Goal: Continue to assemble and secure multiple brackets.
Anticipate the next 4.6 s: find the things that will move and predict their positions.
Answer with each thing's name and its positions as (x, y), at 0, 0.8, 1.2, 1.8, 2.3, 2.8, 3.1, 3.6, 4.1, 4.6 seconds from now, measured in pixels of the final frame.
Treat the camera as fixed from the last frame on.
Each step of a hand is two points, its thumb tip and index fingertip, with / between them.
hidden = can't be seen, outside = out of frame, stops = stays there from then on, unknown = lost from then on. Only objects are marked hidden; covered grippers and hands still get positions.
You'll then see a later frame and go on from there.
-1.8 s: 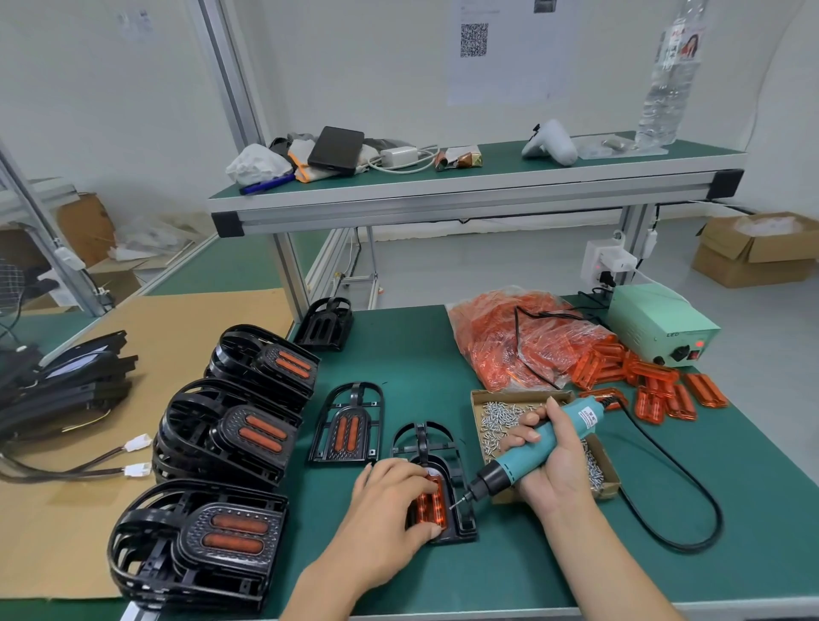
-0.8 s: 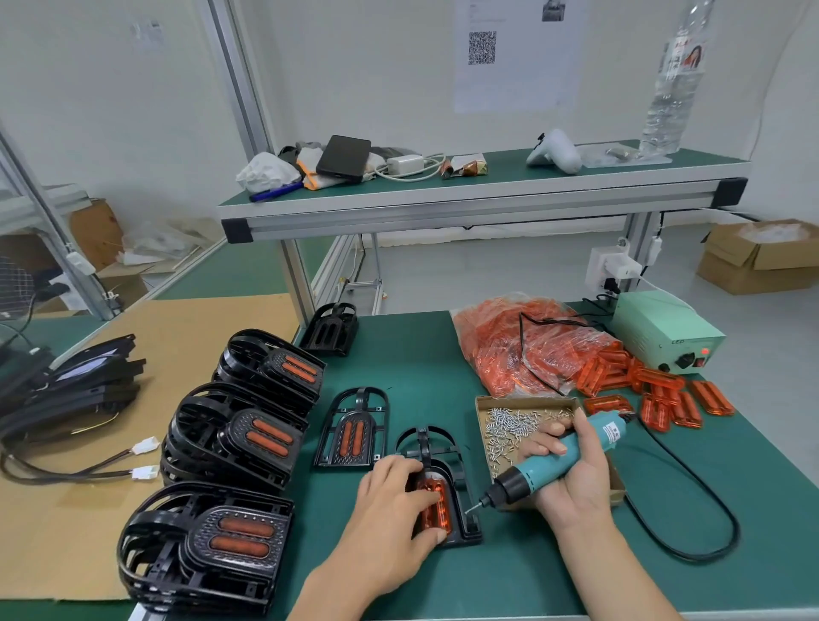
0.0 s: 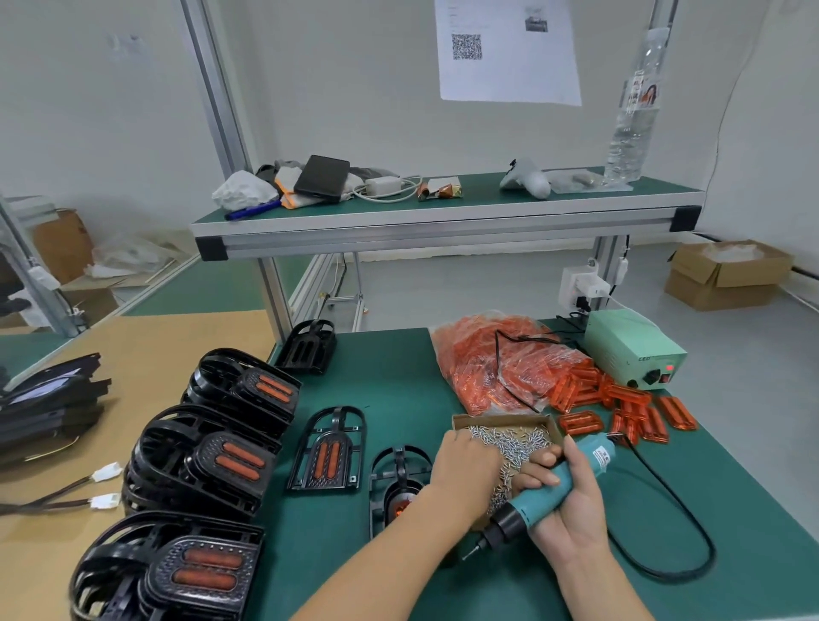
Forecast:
teal electric screwdriver: (548, 492) (539, 474) (532, 473) (521, 470) (523, 467) (521, 468) (521, 467) (511, 456) (447, 405) (424, 410)
black plastic bracket: (399, 489) (399, 489) (399, 489) (399, 489) (399, 489) (399, 489) (399, 489) (399, 489) (413, 511) (413, 512)
orange reflector: (401, 508) (401, 508) (401, 508) (401, 508) (401, 508) (401, 508) (401, 508) (401, 508) (399, 538) (400, 538)
small silver screw: hidden (439, 504) (435, 514) (426, 518) (425, 518) (424, 520) (424, 520) (420, 517) hidden hidden
left hand: (477, 469)/(483, 459) (430, 491)/(446, 494) (425, 509)/(440, 506) (416, 501)/(432, 504) (416, 513)/(432, 513) (411, 512)/(429, 519) (413, 513)/(430, 523) (410, 526)/(425, 513) (414, 489)/(412, 488) (411, 500)/(407, 500)
right hand: (562, 437)/(557, 454) (558, 425)/(549, 440) (546, 424)/(540, 439) (532, 418)/(527, 437) (533, 417)/(529, 435) (531, 416)/(526, 436) (529, 417)/(526, 438) (514, 407)/(512, 425) (413, 378)/(419, 395) (388, 387)/(396, 405)

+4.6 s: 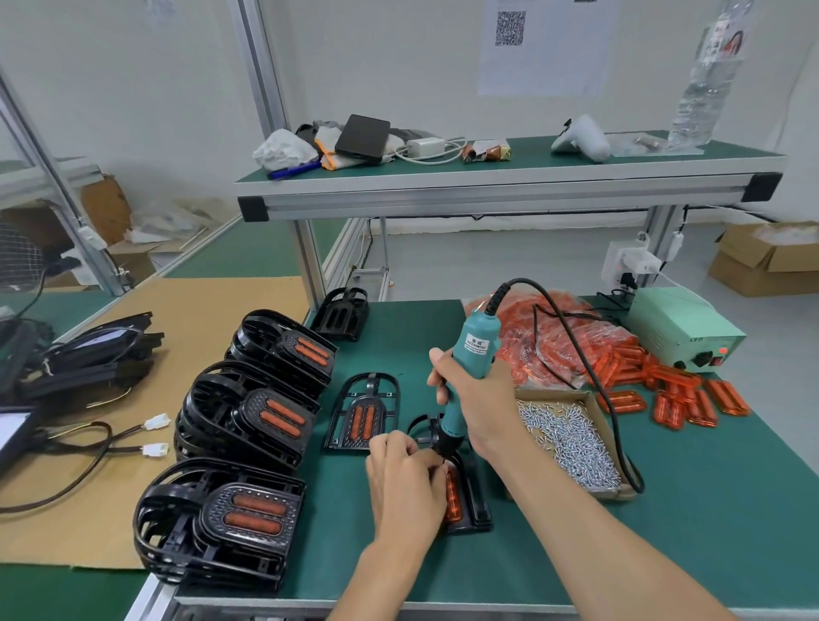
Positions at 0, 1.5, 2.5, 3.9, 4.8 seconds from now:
teal electric screwdriver: (467, 378) (445, 379) (588, 423) (600, 451) (579, 442)
black plastic bracket: (453, 476) (448, 475) (444, 467) (439, 461) (439, 461)
small silver screw: hidden hidden hidden (500, 451) (479, 476)
left hand: (446, 465)/(442, 465) (466, 526)/(451, 507) (470, 489)/(470, 488) (498, 455)/(499, 470) (466, 481)/(471, 481)
right hand: (431, 353)/(438, 371) (407, 359)/(420, 389) (607, 379)/(597, 391) (624, 406)/(614, 421) (596, 395)/(587, 410)

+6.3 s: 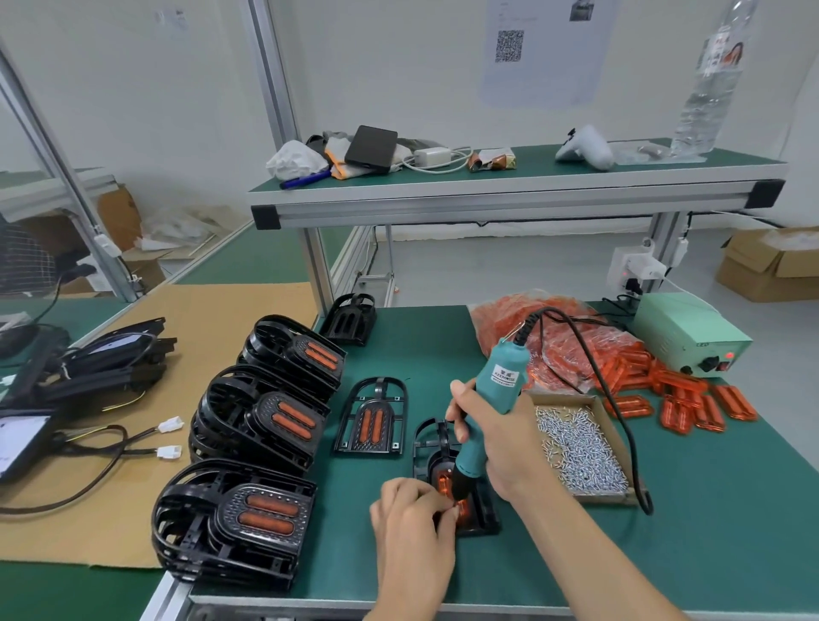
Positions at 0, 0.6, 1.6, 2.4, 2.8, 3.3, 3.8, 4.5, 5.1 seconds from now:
teal electric screwdriver: (489, 410) (493, 406) (467, 417) (458, 421) (458, 423) (457, 421) (574, 440) (592, 468) (592, 467)
left hand: (459, 518)/(456, 514) (463, 512)/(462, 510) (457, 525)/(454, 519) (461, 518)/(453, 511) (459, 520)/(452, 514) (463, 523)/(456, 519) (461, 530)/(461, 517) (508, 547)/(470, 515) (484, 508)/(457, 502)
right hand: (452, 385)/(461, 407) (454, 383)/(463, 404) (424, 402)/(433, 426) (414, 409)/(428, 434) (412, 419)/(427, 441) (413, 417)/(420, 430) (588, 392)/(579, 407) (613, 417)/(602, 432) (612, 419)/(607, 435)

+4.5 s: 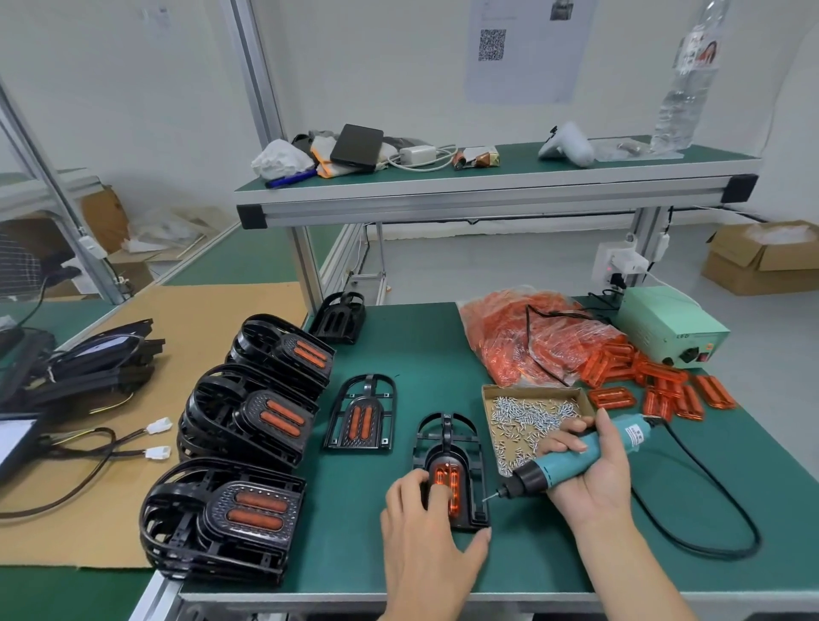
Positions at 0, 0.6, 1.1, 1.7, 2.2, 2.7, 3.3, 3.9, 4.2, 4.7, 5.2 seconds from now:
teal electric screwdriver: (576, 457) (575, 457) (575, 457) (576, 458) (574, 458) (575, 459) (574, 460) (571, 462) (593, 438) (604, 427) (571, 461)
black plastic bracket: (450, 470) (439, 460) (421, 461) (428, 478) (375, 405) stops
orange reflector: (447, 488) (437, 483) (422, 472) (423, 487) (377, 415) (366, 420) stops
black plastic bracket: (338, 315) (338, 315) (338, 315) (338, 315) (338, 315) (338, 315) (338, 315) (338, 315) (338, 309) (343, 308) (383, 280)
left hand: (495, 537)/(458, 507) (470, 498)/(444, 493) (396, 475)/(401, 491) (378, 486)/(384, 489) (339, 430)/(343, 440) (323, 430)/(336, 440) (342, 443)/(333, 446) (394, 331)/(384, 327) (367, 330)/(352, 316) (348, 341)/(342, 327) (371, 284)/(370, 295)
right hand: (595, 408)/(585, 423) (595, 409)/(589, 425) (594, 410)/(587, 425) (592, 409)/(585, 425) (591, 410)/(583, 426) (592, 411)/(585, 426) (591, 411)/(585, 426) (590, 410)/(583, 425) (573, 395)/(538, 386) (565, 402)/(522, 385) (581, 412)/(575, 424)

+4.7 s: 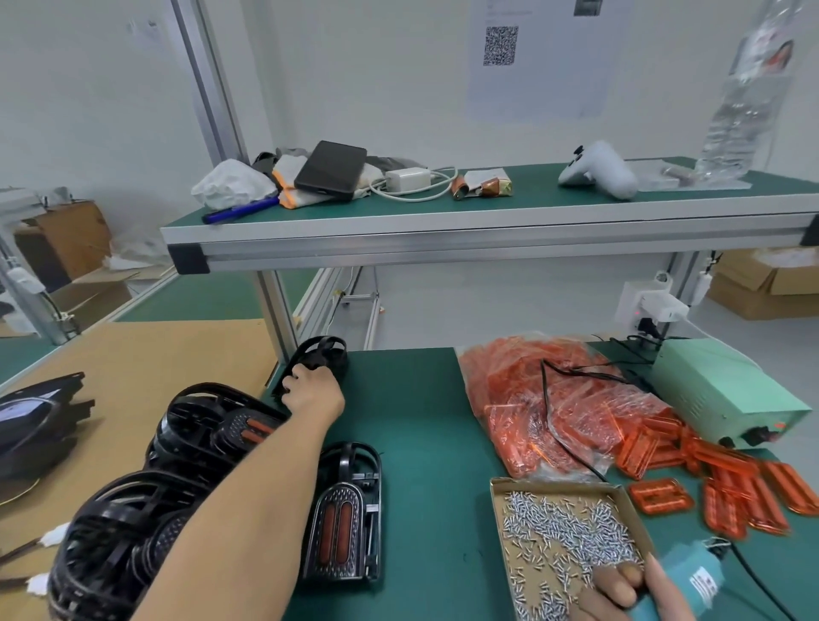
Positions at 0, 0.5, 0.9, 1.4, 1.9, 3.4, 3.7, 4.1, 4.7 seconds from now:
teal electric screwdriver: (678, 586) outside outside (621, 616) stops
black plastic bracket: (316, 362) (360, 342) (417, 551) outside outside outside outside outside outside
orange reflector: (659, 497) (659, 497) (659, 497) (659, 497) (659, 497) (530, 496) outside outside outside
left hand: (322, 403)/(316, 383) (346, 343)/(346, 356) (364, 547)/(385, 568) outside outside (548, 520)/(518, 515) outside outside outside
right hand: (610, 527)/(550, 503) (637, 550)/(631, 571) (641, 549)/(636, 573) (633, 540)/(622, 561) (625, 537)/(620, 565) (633, 539)/(628, 564) stops

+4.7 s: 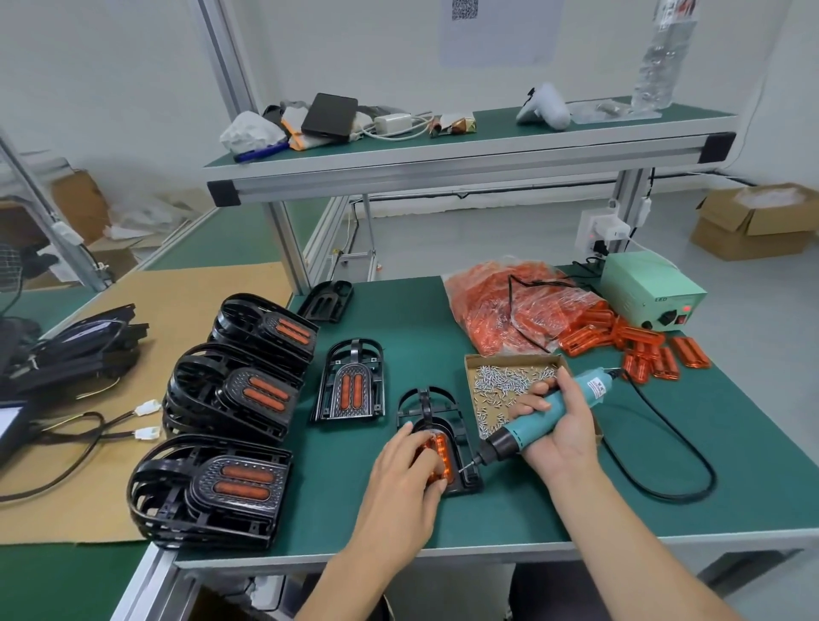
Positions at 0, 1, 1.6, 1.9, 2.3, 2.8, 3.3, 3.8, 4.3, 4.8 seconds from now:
black plastic bracket: (438, 438) (440, 436) (438, 435) (434, 436) (436, 435) (435, 435) (419, 421) stops
left hand: (440, 477)/(441, 473) (452, 465)/(446, 434) (445, 466)/(424, 455) (461, 476)/(429, 483) (461, 480)/(434, 468) (450, 462)/(441, 466) (490, 392)/(491, 396) (501, 390)/(502, 394) (455, 435)/(455, 430) (444, 444)/(451, 449)

